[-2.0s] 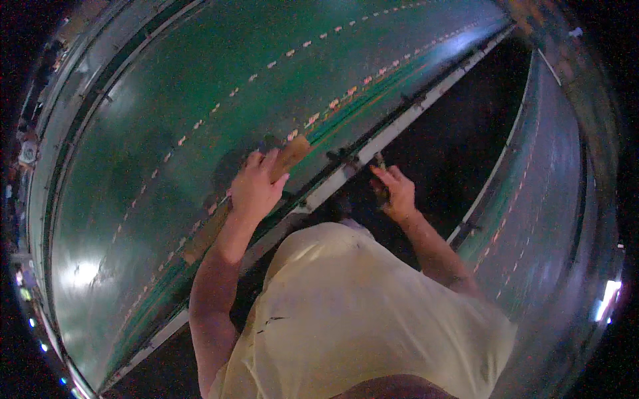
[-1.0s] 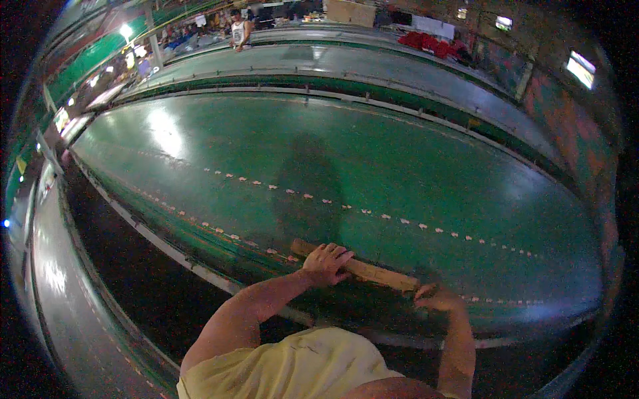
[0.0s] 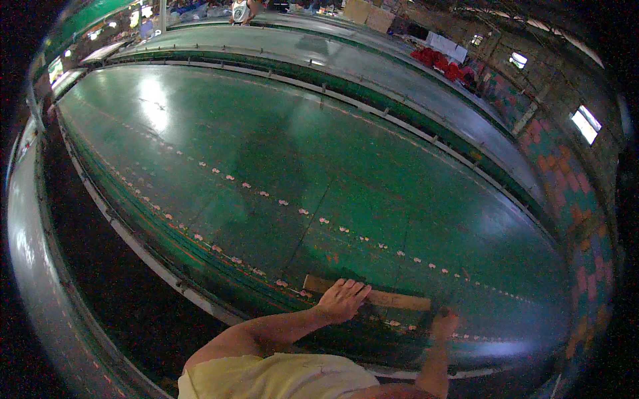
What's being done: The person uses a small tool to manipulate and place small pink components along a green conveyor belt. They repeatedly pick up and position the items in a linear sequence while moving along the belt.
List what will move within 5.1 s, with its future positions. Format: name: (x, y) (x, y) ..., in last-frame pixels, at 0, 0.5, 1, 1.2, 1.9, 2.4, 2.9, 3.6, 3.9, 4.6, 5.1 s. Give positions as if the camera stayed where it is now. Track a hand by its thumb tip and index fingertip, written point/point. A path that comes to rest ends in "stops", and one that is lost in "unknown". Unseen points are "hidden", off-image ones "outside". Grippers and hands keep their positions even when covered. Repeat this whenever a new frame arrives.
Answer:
wooden plank: (367, 294) (373, 294) (361, 284) (365, 281) (354, 280) (360, 284) (367, 284) (366, 289) (366, 289) (405, 317) (405, 317)
Y-shaped socket wrench: (443, 314) (440, 320) (467, 323) (477, 330) (475, 323) (473, 330) (480, 326) stops
left hand: (360, 304)/(370, 287) (364, 303)/(372, 286) (347, 290)/(354, 274) (351, 290)/(351, 275) (344, 289)/(343, 274) (350, 290)/(349, 273) (359, 293)/(364, 274) (377, 307)/(386, 286) (376, 307)/(385, 287) unknown
right hand: (441, 313)/(449, 307) (433, 321)/(436, 313) (464, 323)/(464, 317) (470, 328)/(472, 321) (469, 326)/(472, 320) (470, 327)/(473, 321) (474, 331)/(481, 322) (439, 376)/(447, 366) (441, 373)/(448, 364) (430, 373)/(436, 364) (433, 370)/(437, 362)

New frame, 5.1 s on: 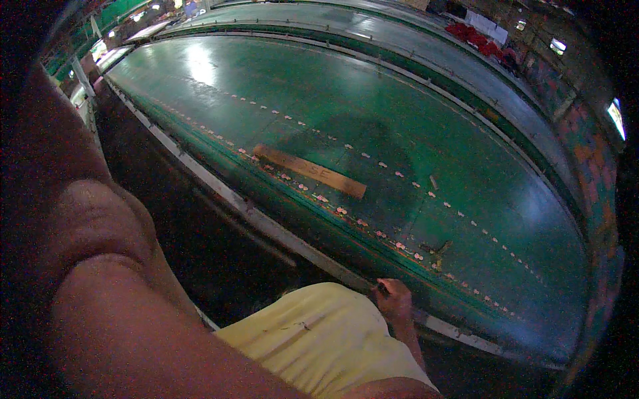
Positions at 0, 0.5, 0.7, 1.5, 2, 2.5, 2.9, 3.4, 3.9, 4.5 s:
wooden plank: (310, 171) (310, 171) (310, 171) (310, 171) (312, 168) (314, 172) (349, 249) (334, 262) (313, 244) (316, 243)
metal rail clamp: (381, 289) (380, 287) (380, 287) (382, 293) (381, 296) (394, 309) (426, 320) (402, 316) (395, 307) (389, 290)
left hand: (269, 204)/(256, 190) (249, 196)/(234, 160) (231, 171)/(212, 119) (247, 62)/(241, 13) (319, 194)/(331, 170) (327, 192)/(329, 176) (355, 275)/(369, 256) (337, 283)/(348, 267) (317, 267)/(326, 249) (319, 263)/(328, 248)
right hand: (374, 290)/(380, 279) (373, 289)/(380, 280) (373, 290)/(380, 281) (376, 294)/(386, 285) (373, 288)/(383, 284) (391, 307)/(401, 302) (425, 317)/(434, 314) (399, 312)/(407, 309) (390, 307)/(400, 301) (385, 292)/(393, 286)

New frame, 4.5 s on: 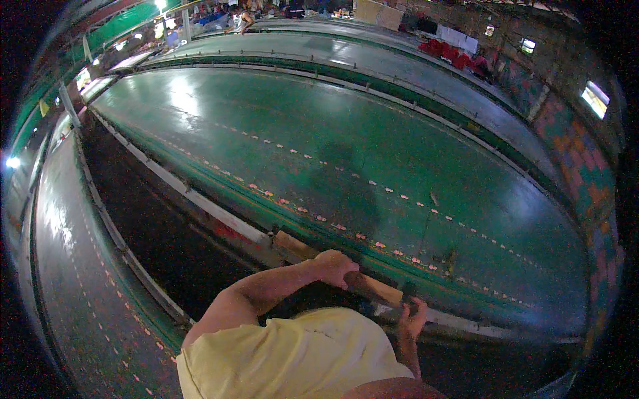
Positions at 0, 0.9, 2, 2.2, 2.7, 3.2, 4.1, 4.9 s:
left hand: (344, 288)/(350, 273) (344, 287)/(352, 271) (389, 302)/(410, 289) (389, 304)/(415, 289) (390, 304)/(407, 295) (391, 304)/(406, 297) (399, 303)/(406, 297) (389, 298)/(398, 293)
right hand: (407, 305)/(414, 298) (409, 300)/(416, 292) (403, 300)/(409, 293) (403, 304)/(409, 295) (396, 309)/(397, 309) (395, 306)/(394, 308) (395, 306)/(396, 307) (445, 275)/(451, 258)

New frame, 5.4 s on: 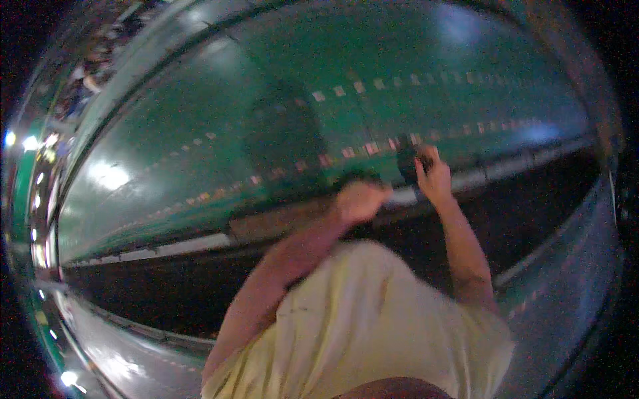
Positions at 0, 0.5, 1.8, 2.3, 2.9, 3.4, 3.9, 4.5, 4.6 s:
Y-shaped socket wrench: (421, 158) (393, 218) (388, 221) (398, 218) (402, 224) (404, 222) (402, 225) (412, 226) (419, 227)
left hand: (379, 199)/(381, 195) (373, 197)/(383, 189) (382, 200)/(386, 195) (381, 208)/(392, 189) (384, 212)/(395, 190) (387, 200)/(397, 187) stops
right hand: (416, 160)/(419, 149) (394, 229)/(391, 214) (391, 223)/(383, 222) (400, 221)/(402, 211) (396, 221)/(399, 208) (402, 211)/(405, 203) (406, 214)/(401, 221) (425, 222)/(418, 220) (432, 222)/(424, 220)

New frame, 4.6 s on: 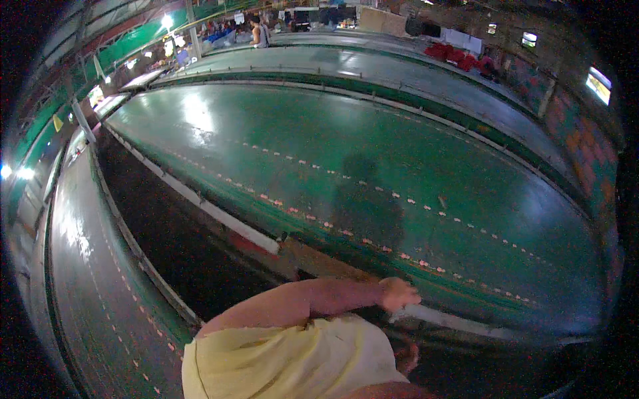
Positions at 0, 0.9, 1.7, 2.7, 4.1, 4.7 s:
wooden plank: (341, 270) (339, 271) (341, 271) (365, 257) (451, 313) (446, 304)
Y-shaped socket wrench: (404, 343) (398, 314) (423, 305) (465, 264) stops
metal rail clamp: hidden (488, 320) (488, 320) (491, 316) (497, 330) (498, 323)
left hand: (400, 307)/(415, 301) (380, 299)/(382, 284) (375, 299)/(379, 282) (376, 272)/(380, 252) (465, 333)/(468, 317) (461, 323)/(464, 308)
right hand: (417, 346)/(412, 341) (388, 312)/(386, 312) (412, 307)/(410, 308) (486, 313)/(502, 304) (494, 330)/(499, 323) (495, 322)/(498, 314)

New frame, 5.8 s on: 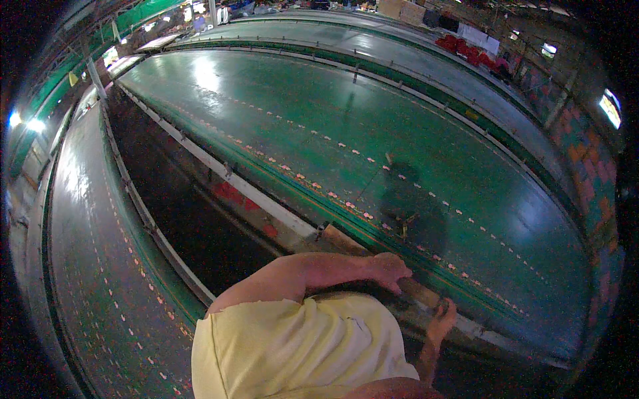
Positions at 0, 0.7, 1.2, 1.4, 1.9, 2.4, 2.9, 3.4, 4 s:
metal rail clamp: (443, 306) (440, 308) (436, 308) (436, 308) (435, 315) stops
left hand: (395, 295)/(400, 278) (421, 309)/(440, 298) (422, 307)/(435, 298) (423, 308)/(442, 296) (422, 310)/(441, 302) (426, 312)/(436, 302) (433, 307)/(444, 301) stops
right hand: (440, 308)/(446, 299) (439, 306)/(444, 299) (436, 304)/(444, 298) (434, 306)/(445, 297) (433, 308)/(435, 308) (426, 308)/(428, 310) (431, 311)/(436, 308) (430, 311)/(434, 309) (429, 317)/(433, 310)

